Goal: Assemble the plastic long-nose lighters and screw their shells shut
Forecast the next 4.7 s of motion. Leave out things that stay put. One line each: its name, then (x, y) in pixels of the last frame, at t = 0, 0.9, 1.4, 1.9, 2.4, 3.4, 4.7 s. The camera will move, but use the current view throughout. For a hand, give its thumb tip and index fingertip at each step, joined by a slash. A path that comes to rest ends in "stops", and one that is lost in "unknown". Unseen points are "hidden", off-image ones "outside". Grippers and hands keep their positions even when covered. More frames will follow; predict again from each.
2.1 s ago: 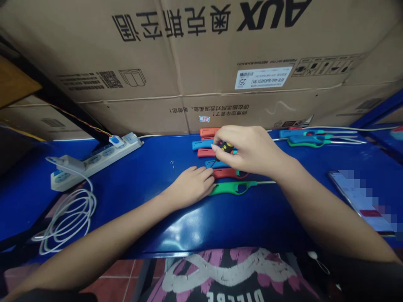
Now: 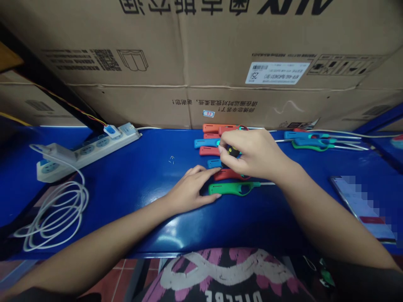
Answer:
black and yellow screwdriver: (231, 150) (224, 155) (216, 163) (214, 166) (219, 163) (216, 167) (217, 166)
red long-nose lighter: (229, 174) (221, 179) (214, 184) (213, 185) (218, 183) (216, 186) (218, 186)
left hand: (220, 196)/(222, 169) (217, 199)/(221, 175) (216, 202)/(220, 178) (217, 201)/(220, 181) (218, 201)/(220, 181) (206, 192)/(217, 182) (212, 192)/(213, 186)
right hand: (224, 149)/(230, 154) (213, 147)/(221, 154) (204, 156)/(211, 163) (209, 169)/(205, 163) (212, 165)/(213, 164) (213, 169)/(202, 148) (213, 171)/(206, 157)

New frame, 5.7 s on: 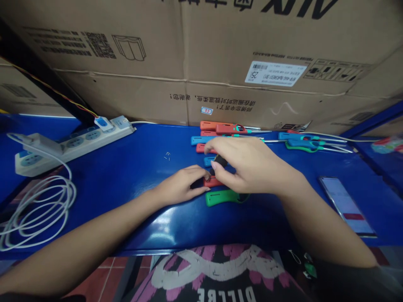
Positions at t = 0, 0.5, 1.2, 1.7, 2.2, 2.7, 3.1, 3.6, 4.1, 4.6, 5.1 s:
black and yellow screwdriver: (219, 162) (216, 162) (218, 161) (219, 162) (230, 156) (238, 149) (236, 152) (235, 154) stops
red long-nose lighter: (215, 182) (215, 182) (216, 182) (222, 180) (227, 181) (235, 180) stops
left hand: (209, 189)/(209, 184) (210, 189)/(209, 184) (210, 188)/(209, 185) (210, 188)/(209, 185) (210, 189)/(211, 183) (209, 182)/(210, 184) (210, 180)/(208, 180) stops
right hand: (213, 163)/(209, 154) (213, 165)/(206, 152) (214, 168)/(205, 148) (216, 170)/(206, 151) (225, 157)/(220, 153) (234, 149)/(235, 149) (234, 153)/(235, 156) (233, 155)/(235, 159) (232, 156)/(234, 159) (233, 156)/(234, 160) (231, 157)/(230, 160)

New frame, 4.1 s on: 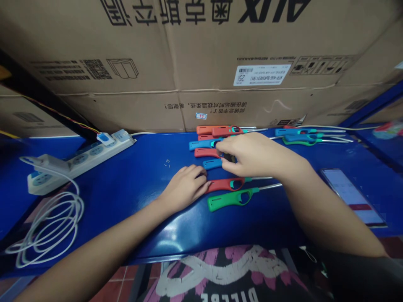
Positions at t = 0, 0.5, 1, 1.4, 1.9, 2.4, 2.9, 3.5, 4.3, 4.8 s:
black and yellow screwdriver: (229, 157) (230, 158) (228, 158) (227, 161) (229, 159) (228, 157) (231, 140) (231, 148) (216, 158) (215, 157)
blue long-nose lighter: (215, 164) (215, 164) (215, 164) (215, 164) (215, 164) (215, 164) (219, 161) (226, 172) (216, 178) (215, 178)
left hand: (210, 183)/(206, 184) (210, 184)/(207, 183) (212, 184)/(206, 183) (213, 184)/(205, 184) (165, 152)/(162, 160) (165, 153)/(161, 160) (201, 175)/(206, 169) (205, 183)/(206, 174) (207, 187)/(207, 175) (206, 187)/(208, 175)
right hand: (227, 158)/(230, 161) (227, 158)/(230, 161) (226, 159)/(226, 162) (225, 160)/(222, 162) (227, 161)/(229, 165) (226, 159)/(232, 161) (227, 137)/(229, 140) (228, 150)/(235, 153) (213, 158)/(215, 162) (213, 157)/(215, 161)

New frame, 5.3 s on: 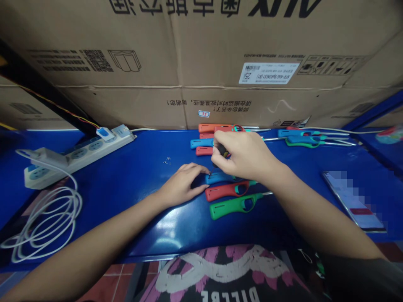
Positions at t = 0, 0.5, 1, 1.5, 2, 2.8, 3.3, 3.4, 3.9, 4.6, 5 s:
black and yellow screwdriver: (223, 152) (219, 154) (215, 157) (210, 160) (211, 158) (212, 158) (212, 160) (212, 161) (211, 161) (214, 159) (210, 159)
blue long-nose lighter: (222, 178) (210, 182) (210, 181) stops
right hand: (217, 150)/(219, 153) (186, 159)/(201, 154) (203, 168)/(200, 163) (206, 161)/(205, 154) (204, 160)/(205, 154) (207, 160)/(204, 153) (205, 162)/(203, 158) (203, 161)/(204, 159) (205, 165)/(206, 160) (207, 160)/(208, 158) (206, 161)/(206, 157)

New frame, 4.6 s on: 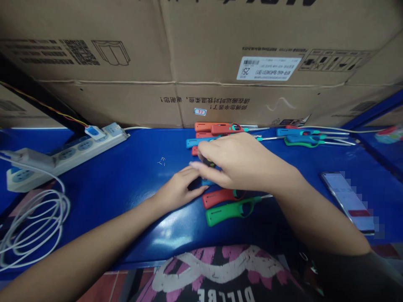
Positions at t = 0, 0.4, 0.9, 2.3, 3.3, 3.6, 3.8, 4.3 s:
black and yellow screwdriver: (209, 162) (205, 162) (208, 161) (211, 169) (244, 186) stops
blue long-nose lighter: (208, 182) (207, 182) (207, 182) hidden (224, 178) stops
right hand: (201, 163)/(203, 160) (199, 165)/(200, 160) (203, 161)/(202, 156) (206, 173)/(200, 165) (237, 199)/(236, 185) stops

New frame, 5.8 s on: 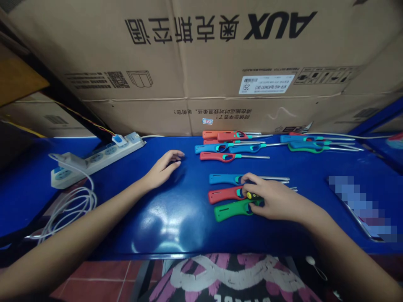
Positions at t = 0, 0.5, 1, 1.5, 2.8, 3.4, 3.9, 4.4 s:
black and yellow screwdriver: (254, 198) (253, 197) (254, 192) (276, 178) (255, 130) (237, 138) (323, 154) (318, 149)
green long-nose lighter: (236, 210) (236, 209) (236, 198) (254, 182) (237, 135) (224, 146) stops
red long-nose lighter: (230, 195) (229, 193) (235, 188) (253, 172) (237, 127) (222, 140) stops
blue long-nose lighter: (229, 179) (229, 181) (232, 177) (251, 162) (236, 121) (221, 134) (227, 135) (227, 135)
bunch of red and blue lighters: (224, 146) (224, 146) (224, 146) (232, 141) (227, 159) (226, 177) stops
green long-nose lighter: (306, 150) (306, 150) (306, 150) (306, 150) (306, 150) (306, 150) (315, 165) (305, 151)
blue lighter with teal trigger: (305, 145) (305, 145) (305, 145) (305, 145) (305, 145) (305, 145) (308, 154) (301, 143)
left hand: (180, 161)/(183, 155) (180, 157)/(187, 157) (199, 159)/(201, 151) (235, 153)/(235, 133) (243, 176)/(245, 150) (244, 199)/(248, 169) (244, 198)/(248, 170) (245, 201)/(248, 172)
right hand: (254, 204)/(249, 200) (254, 202)/(250, 198) (253, 194)/(244, 185) (272, 181)/(265, 174) (251, 136)/(246, 129) (234, 144)/(228, 135) (309, 159)/(310, 156) (305, 150)/(307, 145)

